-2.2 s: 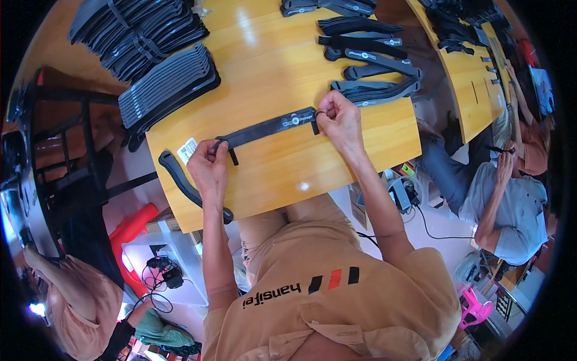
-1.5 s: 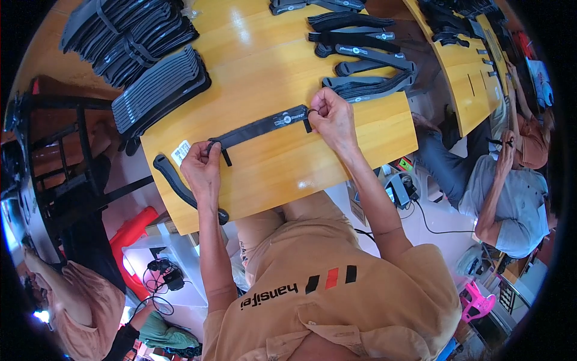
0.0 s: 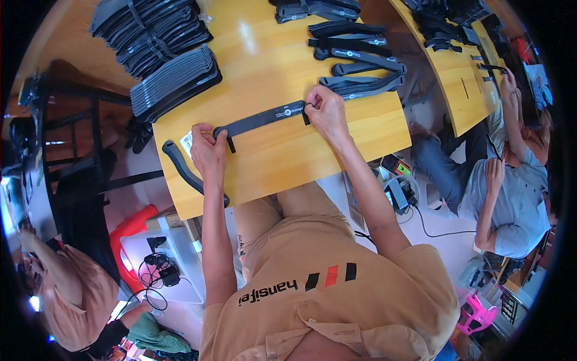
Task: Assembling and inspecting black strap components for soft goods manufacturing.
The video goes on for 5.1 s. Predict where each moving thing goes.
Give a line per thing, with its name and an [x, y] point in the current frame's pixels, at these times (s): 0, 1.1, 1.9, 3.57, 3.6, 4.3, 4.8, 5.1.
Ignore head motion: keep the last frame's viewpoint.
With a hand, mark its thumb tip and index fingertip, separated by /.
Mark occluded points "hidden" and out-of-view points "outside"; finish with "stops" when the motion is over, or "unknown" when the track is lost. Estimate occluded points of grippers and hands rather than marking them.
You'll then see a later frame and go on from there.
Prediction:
small bundle of black straps: [186, 173] [186, 173] [186, 173] [195, 174] [196, 173] [213, 201] [209, 209] [208, 210]
left hand: [223, 132]/[208, 130] [297, 136]/[286, 108] [258, 144]/[233, 116] [202, 198]/[208, 191] [204, 197]/[210, 191] [232, 222]/[236, 210] [239, 225]/[237, 211] [245, 224]/[239, 210]
right hand: [309, 105]/[311, 102] [307, 122]/[299, 106] [308, 119]/[298, 104] [231, 201]/[220, 185] [232, 201]/[221, 187] [254, 227]/[237, 214] [275, 226]/[258, 227] [273, 230]/[262, 229]

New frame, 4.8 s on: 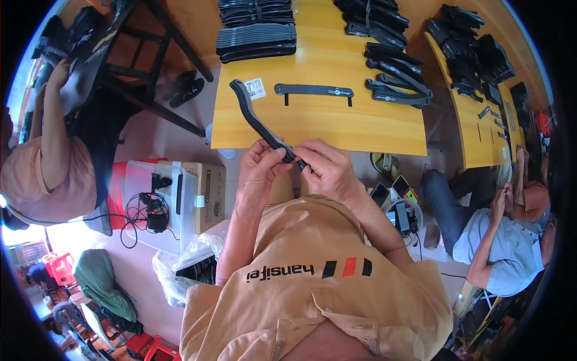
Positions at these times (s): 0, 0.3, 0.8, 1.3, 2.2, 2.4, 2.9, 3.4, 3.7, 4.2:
small bundle of black straps: [259, 126] [258, 126] [254, 130] [252, 126] [267, 126] [276, 133] [264, 130] [256, 132] [268, 133] [263, 130]
left hand: [279, 149]/[280, 139] [284, 150]/[282, 139] [288, 150]/[283, 140] [290, 152]/[281, 139] [294, 155]/[292, 142] [292, 153]/[297, 147] [294, 154]/[291, 145] [297, 156]/[287, 146] [307, 162]/[299, 150] [300, 159]/[294, 146]
right hand: [309, 162]/[299, 151] [307, 164]/[302, 153] [307, 161]/[303, 149] [312, 160]/[302, 149] [322, 161]/[312, 149] [323, 163]/[312, 151] [317, 166]/[309, 154] [312, 166]/[307, 155] [317, 159]/[311, 151] [325, 163]/[314, 155]

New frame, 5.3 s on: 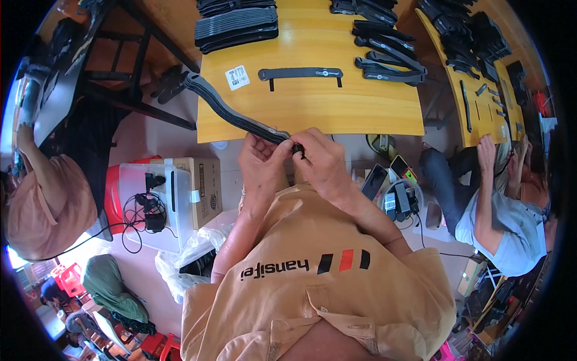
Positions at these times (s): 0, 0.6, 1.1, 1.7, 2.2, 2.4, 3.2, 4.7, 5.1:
small bundle of black straps: [236, 118] [236, 119] [233, 121] [238, 124] [241, 119] [240, 120] [247, 131] [298, 137] [286, 130]
left hand: [288, 142]/[274, 130] [289, 146]/[275, 126] [283, 149]/[270, 128] [275, 151]/[269, 135] [284, 156]/[275, 139] [283, 157]/[276, 141] [288, 170]/[286, 154] [296, 193]/[307, 168] [296, 174]/[304, 156]
right hand: [300, 150]/[296, 139] [301, 151]/[298, 139] [296, 155]/[293, 142] [300, 152]/[297, 144] [296, 164]/[292, 154] [294, 165]/[293, 155] [295, 180]/[294, 161] [308, 188]/[314, 199] [302, 181]/[310, 176]

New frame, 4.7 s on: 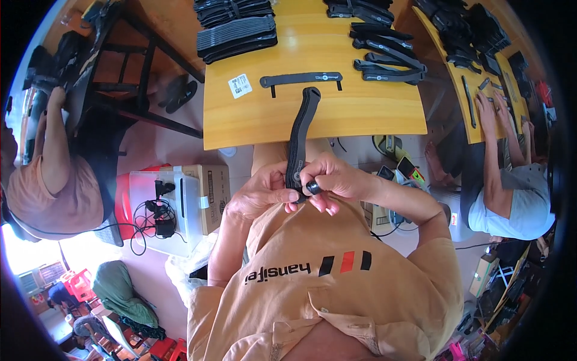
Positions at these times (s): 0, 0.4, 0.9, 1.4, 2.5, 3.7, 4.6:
small bundle of black straps: [298, 140] [287, 133] [307, 137] [319, 144] [287, 189] [226, 114] [224, 106]
black strap with white logo: hidden hidden hidden [329, 154] [356, 131] [354, 131] [303, 108]
left hand: [298, 193]/[309, 169] [298, 176]/[305, 158] [300, 190]/[309, 180] [297, 199]/[310, 190] [280, 200]/[298, 194] [230, 115]/[218, 112] [270, 112]/[270, 115]
right hand: [309, 189]/[316, 199] [304, 182]/[312, 177] [309, 178]/[317, 194] [343, 134]/[341, 147] [410, 82]/[402, 95] [400, 132]/[385, 120] [349, 105]/[346, 102]

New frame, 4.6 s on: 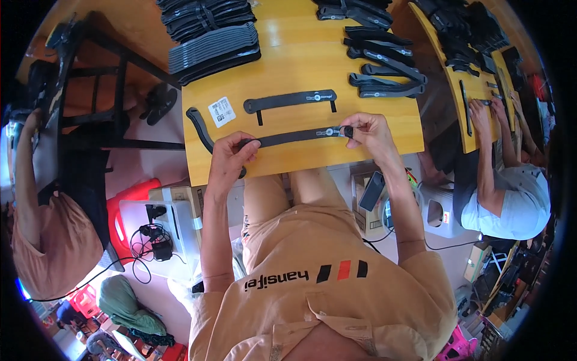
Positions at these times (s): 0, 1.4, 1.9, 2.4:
black strap with white logo: [294, 136] [292, 108] stops
left hand: [258, 143]/[257, 145] [251, 115]/[247, 115] stops
right hand: [344, 129]/[341, 126] [340, 105]/[340, 97] stops

